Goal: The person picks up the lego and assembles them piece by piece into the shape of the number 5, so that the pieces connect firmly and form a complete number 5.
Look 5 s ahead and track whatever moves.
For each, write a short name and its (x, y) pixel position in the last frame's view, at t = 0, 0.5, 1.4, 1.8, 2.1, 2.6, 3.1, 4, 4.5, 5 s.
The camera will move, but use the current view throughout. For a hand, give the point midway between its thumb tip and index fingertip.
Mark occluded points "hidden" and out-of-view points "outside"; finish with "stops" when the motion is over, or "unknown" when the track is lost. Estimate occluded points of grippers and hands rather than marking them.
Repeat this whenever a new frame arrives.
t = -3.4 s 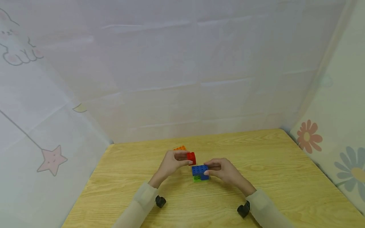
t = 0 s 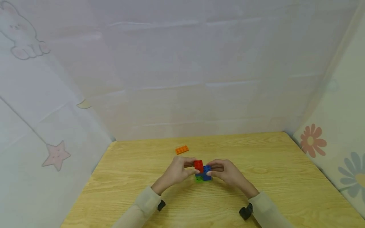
left hand: (196, 166) (196, 166) (195, 165) (196, 167) (196, 166) (195, 165) (196, 166) (195, 165) (195, 166) (187, 158)

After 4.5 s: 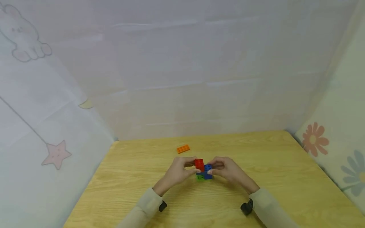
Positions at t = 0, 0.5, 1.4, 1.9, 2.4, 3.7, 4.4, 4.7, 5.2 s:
flat orange lego plate: (183, 149) (183, 149) (183, 149) (183, 149) (183, 148) (182, 148) (182, 145) (184, 145) (190, 146)
left hand: (196, 165) (188, 158) (176, 147) (176, 147) (177, 150) (176, 149) (176, 146) (178, 146) (184, 147)

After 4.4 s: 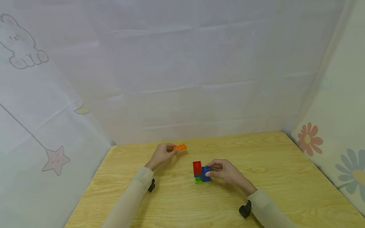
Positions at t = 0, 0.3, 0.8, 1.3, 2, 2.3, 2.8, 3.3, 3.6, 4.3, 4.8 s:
flat orange lego plate: (180, 148) (182, 147) (189, 149) (196, 153) (200, 161) stops
left hand: (174, 149) (176, 149) (182, 150) (189, 155) (192, 161) (194, 163) stops

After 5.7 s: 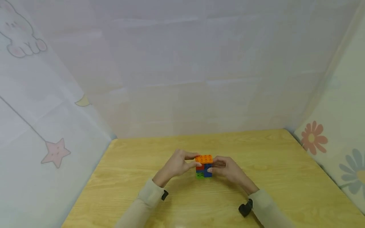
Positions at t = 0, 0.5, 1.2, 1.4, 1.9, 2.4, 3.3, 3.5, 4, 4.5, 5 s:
red square lego brick: (200, 167) (200, 167) (200, 167) (200, 167) (201, 168) (201, 167) (202, 167) (202, 167) (201, 167) (200, 163) (200, 159)
flat orange lego plate: (204, 159) (204, 159) (204, 159) (204, 159) (205, 160) (205, 160) (205, 159) (205, 159) (205, 160) (204, 155) (204, 151)

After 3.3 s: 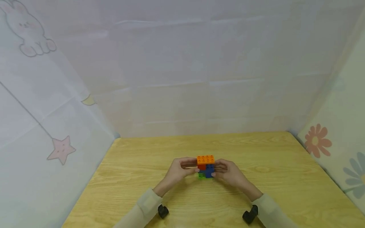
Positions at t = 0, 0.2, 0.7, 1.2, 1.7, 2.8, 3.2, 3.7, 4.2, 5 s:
red square lego brick: (202, 167) (202, 167) (201, 167) (200, 164) (201, 159) (198, 155) stops
flat orange lego plate: (206, 160) (206, 160) (205, 160) (204, 155) (204, 152) (201, 149) stops
blue and green lego assembly: (206, 172) (206, 173) (206, 173) (206, 173) (207, 171) (203, 168) (203, 166) stops
left hand: (195, 165) (195, 165) (195, 165) (194, 162) (194, 159) (191, 157) stops
right hand: (206, 170) (207, 170) (207, 170) (207, 169) (208, 167) (204, 164) stops

